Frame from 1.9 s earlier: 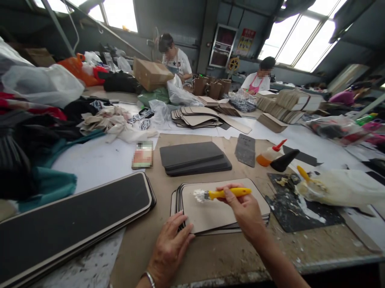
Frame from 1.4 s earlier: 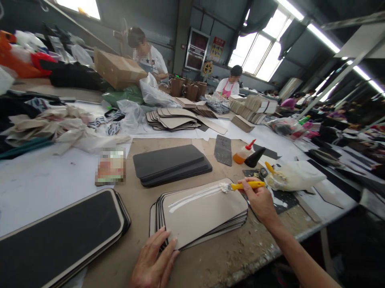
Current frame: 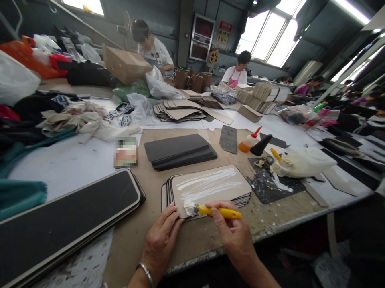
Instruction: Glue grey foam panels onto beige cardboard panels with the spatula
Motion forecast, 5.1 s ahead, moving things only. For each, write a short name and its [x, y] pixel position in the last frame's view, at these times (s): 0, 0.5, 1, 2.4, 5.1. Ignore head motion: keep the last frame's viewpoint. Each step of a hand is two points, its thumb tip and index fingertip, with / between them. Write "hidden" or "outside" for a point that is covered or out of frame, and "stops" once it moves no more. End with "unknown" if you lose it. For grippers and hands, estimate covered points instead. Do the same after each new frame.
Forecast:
yellow-handled glue spatula: [214, 212] [272, 187] [203, 191] [214, 177] [240, 215]
grey foam panel: [177, 147] [177, 147] [177, 147] [177, 147] [193, 205]
right hand: [216, 209]/[211, 207] [271, 183]/[269, 184] [208, 186]/[205, 187] [213, 173]/[212, 174] [221, 212]/[217, 214]

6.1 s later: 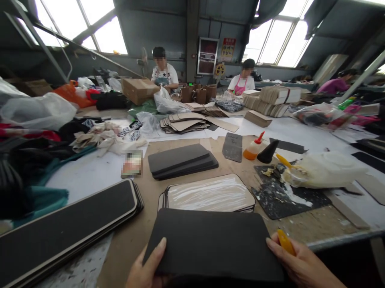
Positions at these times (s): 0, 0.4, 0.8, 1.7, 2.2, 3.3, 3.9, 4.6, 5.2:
yellow-handled glue spatula: [286, 243] [259, 186] [248, 187] [246, 185] [247, 184] [250, 187] [252, 186] [241, 190] [241, 190]
grey foam panel: [212, 246] [208, 201] [207, 199] [208, 199] [206, 200] [207, 200] [202, 199] [193, 201] [193, 200]
beige cardboard panel: [209, 195] [209, 195] [209, 195] [209, 195] [209, 195] [209, 195] [201, 200] [192, 202] [192, 200]
left hand: [167, 237]/[165, 233] [171, 207]/[167, 222] [174, 205]/[167, 220] [176, 209]/[169, 224] [177, 210]/[168, 224] [174, 214]/[169, 222] [158, 216]/[161, 220] [159, 212]/[157, 220] [155, 201]/[159, 207]
right hand: [265, 237]/[269, 250] [247, 187]/[255, 195] [241, 187]/[245, 193] [242, 185]/[244, 191] [242, 185]/[244, 191] [248, 187]/[250, 193] [242, 187]/[247, 194] [231, 196]/[240, 201] [229, 194]/[241, 199]

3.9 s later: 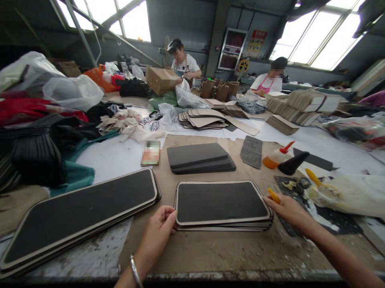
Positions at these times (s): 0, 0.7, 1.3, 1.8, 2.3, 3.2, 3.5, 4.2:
yellow-handled glue spatula: [274, 198] [260, 200] [260, 199] [263, 199] [266, 199] [267, 202] [266, 199] [205, 178]
grey foam panel: [221, 202] [211, 203] [212, 201] [211, 203] [211, 202] [217, 203] [217, 202] [135, 192]
beige cardboard panel: [221, 203] [212, 203] [211, 201] [212, 202] [214, 201] [217, 203] [216, 202] [125, 194]
left hand: [178, 211]/[178, 214] [179, 207]/[175, 214] [176, 196]/[176, 201] [181, 199]/[179, 203] [183, 198]/[178, 199] [181, 197]/[180, 202] [181, 197]/[180, 202] [71, 206]/[81, 200]
right hand: [262, 197]/[266, 205] [248, 203]/[257, 210] [247, 201]/[258, 209] [249, 201]/[258, 209] [254, 199]/[262, 204] [253, 202]/[261, 209] [252, 200]/[261, 208] [188, 172]/[197, 177]

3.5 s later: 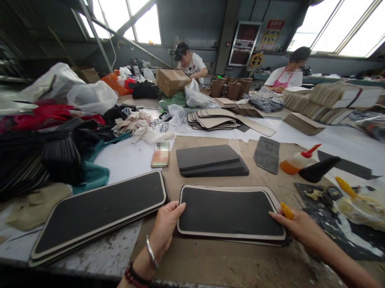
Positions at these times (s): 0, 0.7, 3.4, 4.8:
yellow-handled glue spatula: [288, 212] [216, 185] [253, 234] outside
grey foam panel: [229, 211] [144, 197] hidden [129, 194]
beige cardboard panel: [229, 213] [144, 198] hidden [129, 196]
left hand: [190, 204]/[189, 209] [87, 209]/[97, 202] unknown
right hand: [270, 212]/[281, 222] [199, 178]/[208, 183] [236, 235]/[247, 258] outside/[377, 240]

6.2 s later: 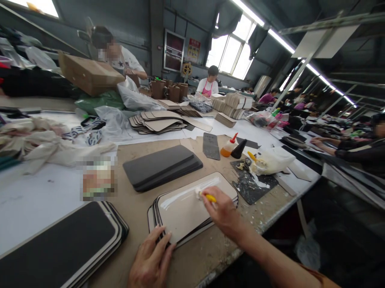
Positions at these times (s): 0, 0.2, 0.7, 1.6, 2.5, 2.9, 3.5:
yellow-handled glue spatula: [207, 196] [192, 227] [231, 202] [208, 200] [240, 190] [231, 213] [201, 264]
right hand: [205, 197]/[201, 198] [192, 228]/[186, 229] [231, 201]/[228, 201] [207, 197]/[207, 199] [235, 192]/[232, 190] [233, 214]/[226, 213] [201, 272]/[192, 276]

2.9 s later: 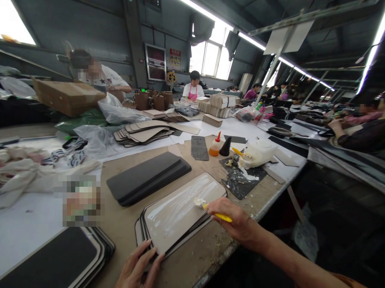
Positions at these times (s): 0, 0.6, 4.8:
yellow-handled glue spatula: [214, 211] [183, 267] [184, 161]
grey foam panel: [145, 174] [145, 174] [135, 169]
right hand: [215, 212]/[208, 212] [182, 276]/[174, 282] [174, 164]/[173, 168]

